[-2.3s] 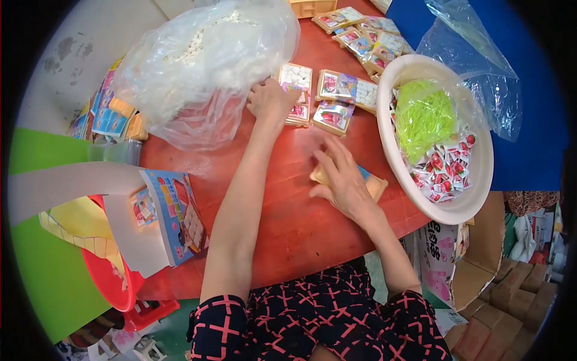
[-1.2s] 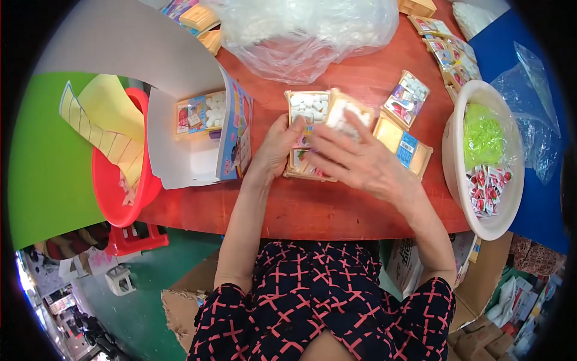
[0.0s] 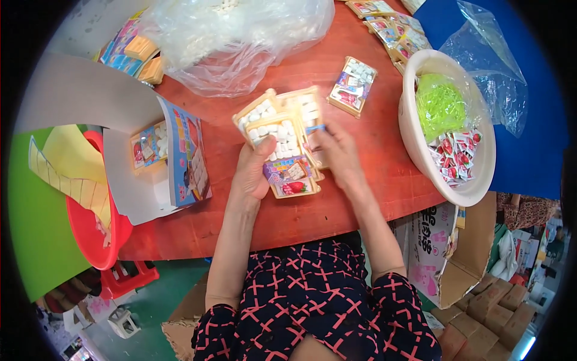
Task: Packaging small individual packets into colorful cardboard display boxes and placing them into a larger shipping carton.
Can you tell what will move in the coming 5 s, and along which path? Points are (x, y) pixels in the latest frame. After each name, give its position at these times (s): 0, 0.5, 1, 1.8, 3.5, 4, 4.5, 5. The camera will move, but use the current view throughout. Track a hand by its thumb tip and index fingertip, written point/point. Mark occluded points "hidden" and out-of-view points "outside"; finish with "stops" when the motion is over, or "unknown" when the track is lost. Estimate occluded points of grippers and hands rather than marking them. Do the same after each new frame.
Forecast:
stack of candy packets: (278, 149) (312, 102) (287, 136) (288, 200) (284, 200) (264, 188) (266, 171) (293, 131)
purple-label candy packet: (281, 157) (314, 110) (296, 156) hidden hidden hidden hidden hidden
dark-label candy packet: (352, 87) hidden hidden hidden (274, 151) (314, 129) (325, 123) (325, 123)
left hand: (270, 133)/(274, 121) (314, 86)/(316, 80) (300, 157)/(261, 110) (294, 207)/(268, 172) (293, 197)/(244, 157) (290, 216)/(270, 182) (291, 203)/(267, 172) (296, 126)/(298, 114)
right hand: (322, 129)/(314, 118) (335, 95)/(349, 70) (286, 185)/(305, 111) (289, 209)/(299, 153) (285, 158)/(281, 147) (325, 127)/(329, 106) (302, 160)/(295, 154) (376, 119)/(379, 102)

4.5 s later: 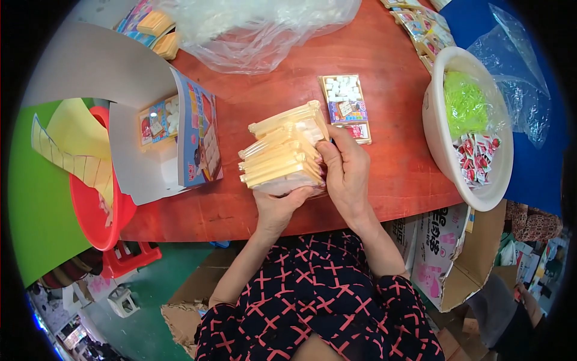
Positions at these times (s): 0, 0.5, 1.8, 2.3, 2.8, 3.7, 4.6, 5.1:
stack of candy packets: (284, 152) (314, 113) (281, 140) (281, 133) (303, 149) (271, 150) (308, 148) (323, 125)
left hand: (308, 188)/(284, 153) (318, 107)/(320, 95) (289, 168)/(257, 119) (292, 162)/(284, 129) (305, 162)/(291, 106) (288, 176)/(280, 146) (319, 197)/(282, 140) (241, 218)/(218, 209)
right hand: (324, 142)/(316, 136) (399, 109)/(403, 92) (281, 193)/(310, 117) (291, 174)/(317, 112) (292, 180)/(313, 122) (288, 190)/(295, 125) (297, 198)/(306, 141) (316, 178)/(318, 129)

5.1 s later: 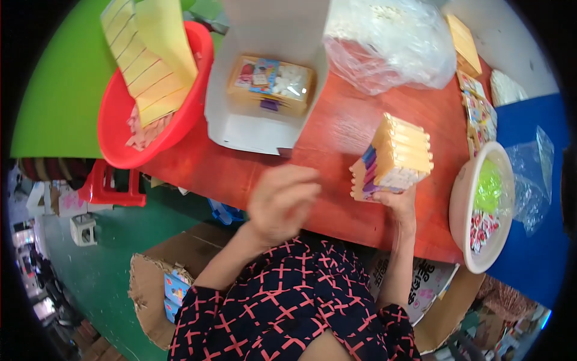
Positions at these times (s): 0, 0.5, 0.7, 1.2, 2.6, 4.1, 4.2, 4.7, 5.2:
colorful cardboard display box: (266, 90) (289, 103) (327, 115) (340, 123) (342, 118) (348, 125) (353, 124) (352, 136) (351, 137)
stack of candy packets: (394, 158) (419, 161) (431, 173) (426, 207) (356, 137) (332, 154) (336, 153) (331, 162) (325, 162)
left hand: (314, 199)/(311, 180) (317, 165)/(321, 155) (341, 184)/(347, 173) (427, 205)/(437, 158) (296, 152)/(291, 123) (292, 156)/(293, 128) (291, 158)/(293, 129) (286, 165)/(292, 135) (285, 165)/(287, 136)
right hand: (373, 195)/(385, 158) (415, 194)/(416, 154) (430, 205)/(423, 163) (411, 238)/(420, 180) (372, 160)/(368, 160) (341, 169)/(338, 141) (342, 170)/(340, 141) (337, 168)/(343, 151) (336, 168)/(342, 157)

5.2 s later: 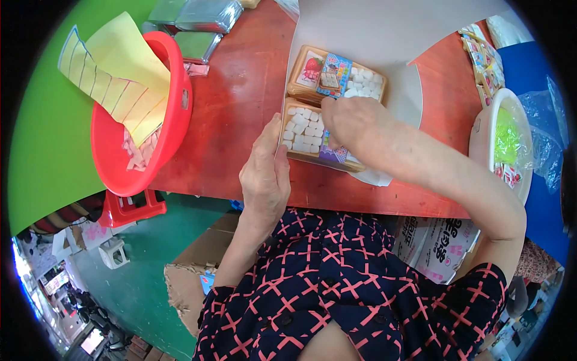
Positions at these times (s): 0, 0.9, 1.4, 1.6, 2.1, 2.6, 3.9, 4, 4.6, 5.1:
colorful cardboard display box: (344, 106) (344, 102) (281, 90) (248, 90) (240, 77) stops
stack of candy packets: (323, 137) (327, 130) (293, 119) (255, 110) (243, 102) stops
stack of candy packets: hidden hidden hidden hidden (497, 70) (487, 66) (446, 129) (448, 138) (403, 110) (387, 92)
blue-label candy packet: hidden hidden hidden hidden hidden hidden (407, 156) (416, 111) (385, 92) hidden
left hand: (281, 149)/(275, 121) (343, 193)/(353, 178) (298, 138)/(307, 115) (269, 128)/(275, 104) (367, 170)/(390, 160) (401, 127)/(408, 121) (390, 169)/(377, 134) (403, 132)/(385, 108) (398, 92)/(395, 92) (380, 100)/(375, 79)
right hand: (337, 140)/(342, 127) (360, 89)/(327, 64) (302, 85)/(274, 81) (252, 84)/(246, 85) (467, 52)/(490, 65) (463, 55)/(485, 67) (431, 129)/(463, 119) (436, 131)/(465, 127) (395, 102)/(420, 85) (439, 66)/(458, 63)

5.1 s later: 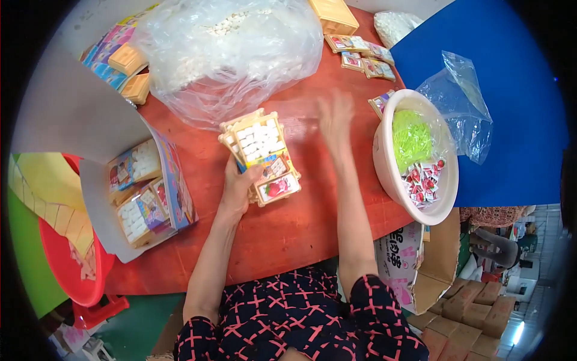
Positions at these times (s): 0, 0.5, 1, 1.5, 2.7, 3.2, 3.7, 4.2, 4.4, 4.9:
colorful cardboard display box: (137, 188) (137, 188) (137, 188) (137, 188) (137, 188) (137, 188) (137, 188) (150, 190) (183, 202) (202, 190)
stack of candy packets: (144, 214) (144, 214) (144, 214) (144, 214) (144, 214) (144, 214) (144, 214) (144, 214) (144, 214) (201, 230)
stack of candy packets: (263, 158) (247, 148) (250, 151) (284, 174) (295, 200) (296, 203) (316, 155) (317, 131) (345, 131) (328, 164)
purple-label candy packet: (382, 103) (319, 108) (312, 152) hidden hidden hidden hidden hidden hidden hidden
left hand: (261, 166)/(255, 145) (254, 164)/(238, 141) (268, 169)/(236, 140) (296, 211)/(272, 155) (302, 228)/(269, 184) (309, 232)/(272, 188) (239, 242)/(204, 228) (206, 224)/(201, 211) (248, 250)/(237, 237) (227, 211)/(216, 198)
right hand: (316, 103)/(337, 89) (286, 142)/(311, 120) (298, 167)/(338, 120) (304, 227)/(324, 138) (284, 232)/(284, 205) (288, 227)/(288, 204) (323, 202)/(319, 157) (334, 194)/(332, 126) (358, 192)/(352, 131) (353, 230)/(326, 148)

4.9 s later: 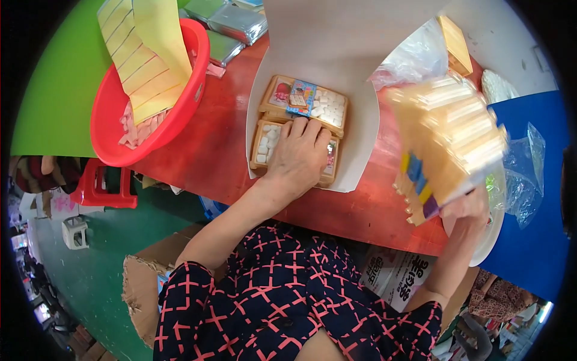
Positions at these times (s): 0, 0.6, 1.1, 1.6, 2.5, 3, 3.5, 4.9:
colorful cardboard display box: (311, 122) (310, 128) (333, 119) (299, 110) (311, 104) (323, 109) stops
stack of candy packets: (295, 152) (294, 151) (308, 152) hidden hidden (304, 154) (315, 156) (309, 150)
stack of candy packets: (446, 149) (331, 98) (338, 103) (286, 98) (286, 86) (300, 89) (308, 87) (321, 96)
left hand: (324, 153)/(323, 135) (330, 161)/(333, 136) (337, 163)/(341, 145) (309, 149)/(312, 129) (311, 145)/(303, 139) (297, 124)/(299, 88) (308, 152)/(297, 120) (295, 89)/(310, 67)
right hand: (438, 214)/(438, 143) (344, 119)/(337, 94) (356, 119)/(324, 94) (291, 109)/(288, 80) (290, 94)/(290, 72) (331, 113)/(319, 77) (330, 123)/(330, 63) (338, 107)/(327, 79)

